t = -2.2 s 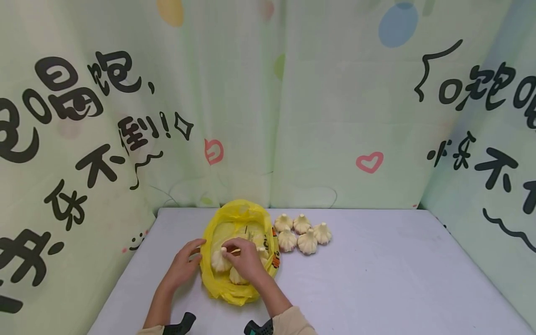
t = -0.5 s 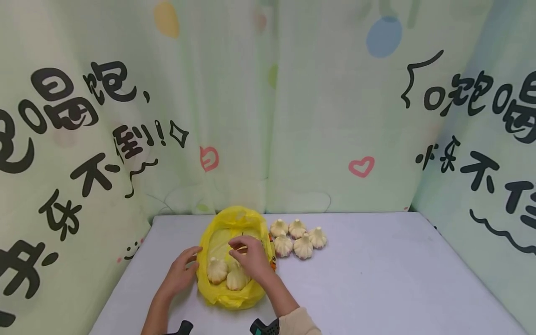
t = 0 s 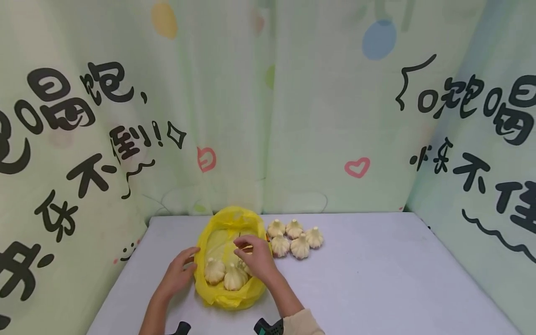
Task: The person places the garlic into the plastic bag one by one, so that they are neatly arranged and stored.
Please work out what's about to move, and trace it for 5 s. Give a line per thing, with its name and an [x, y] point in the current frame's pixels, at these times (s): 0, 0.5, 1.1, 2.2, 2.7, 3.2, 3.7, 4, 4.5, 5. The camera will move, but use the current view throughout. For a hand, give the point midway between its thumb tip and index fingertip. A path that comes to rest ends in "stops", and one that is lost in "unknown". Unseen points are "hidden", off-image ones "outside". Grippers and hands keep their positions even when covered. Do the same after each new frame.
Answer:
right hand: [242, 245] [255, 241] [278, 239] [308, 237] [312, 237] [312, 237] [308, 235] stops

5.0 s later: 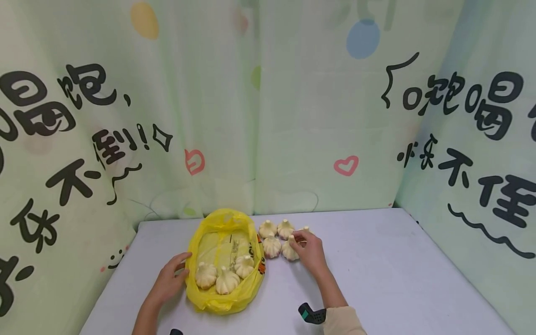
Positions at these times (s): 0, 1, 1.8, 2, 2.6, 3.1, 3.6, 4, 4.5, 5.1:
white garlic bulb: [291, 248] [289, 249] [280, 248] [278, 247] [270, 245] [264, 244] [259, 241] [256, 240] [250, 241] [243, 240]
right hand: [297, 237] [296, 237] [288, 237] [286, 236] [279, 234] [272, 232] [268, 230] [265, 230] [259, 231] [253, 231]

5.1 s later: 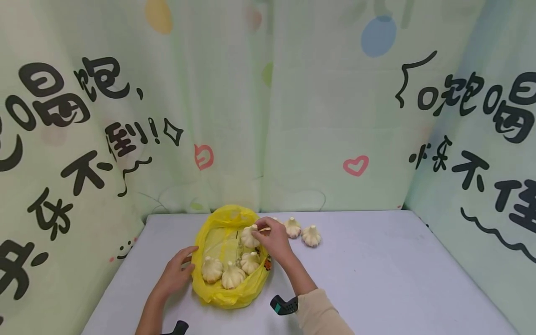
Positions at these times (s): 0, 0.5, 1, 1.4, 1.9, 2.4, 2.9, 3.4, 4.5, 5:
right hand: [260, 228] [257, 229] [258, 231] [258, 233] [258, 233] [260, 230] [265, 227] [269, 225] [282, 225] [287, 227]

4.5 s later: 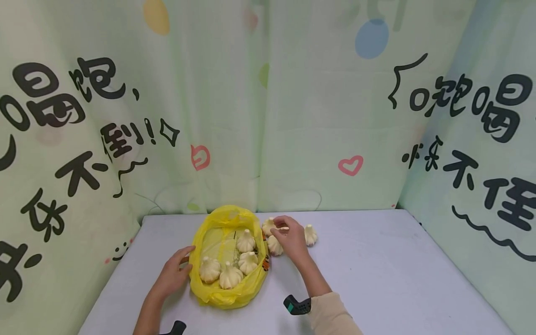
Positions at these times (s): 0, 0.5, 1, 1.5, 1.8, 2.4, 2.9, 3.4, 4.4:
white garlic bulb: [275, 245] [275, 245] [275, 245] [276, 245] [275, 245] [275, 244] [275, 242] [275, 239] [265, 234]
right hand: [279, 224] [283, 227] [285, 229] [285, 232] [285, 234] [284, 235] [285, 232] [286, 229] [276, 224]

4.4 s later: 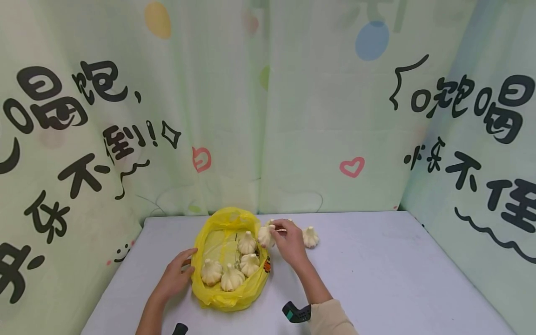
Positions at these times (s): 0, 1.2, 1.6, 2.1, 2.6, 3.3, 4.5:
white garlic bulb: [266, 235] [248, 240] [244, 243] [239, 247] [236, 249] [233, 254] [232, 257]
right hand: [277, 225] [259, 231] [254, 233] [250, 237] [246, 240] stops

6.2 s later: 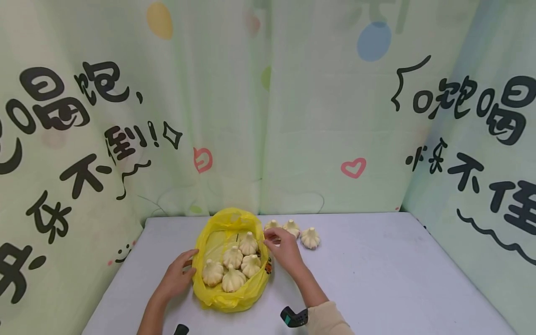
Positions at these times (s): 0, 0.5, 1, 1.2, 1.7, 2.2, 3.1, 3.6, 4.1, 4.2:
right hand: [271, 236] [276, 235] [280, 234] [283, 233] [288, 233] [292, 232] [302, 232] [308, 230] [316, 229] [316, 229]

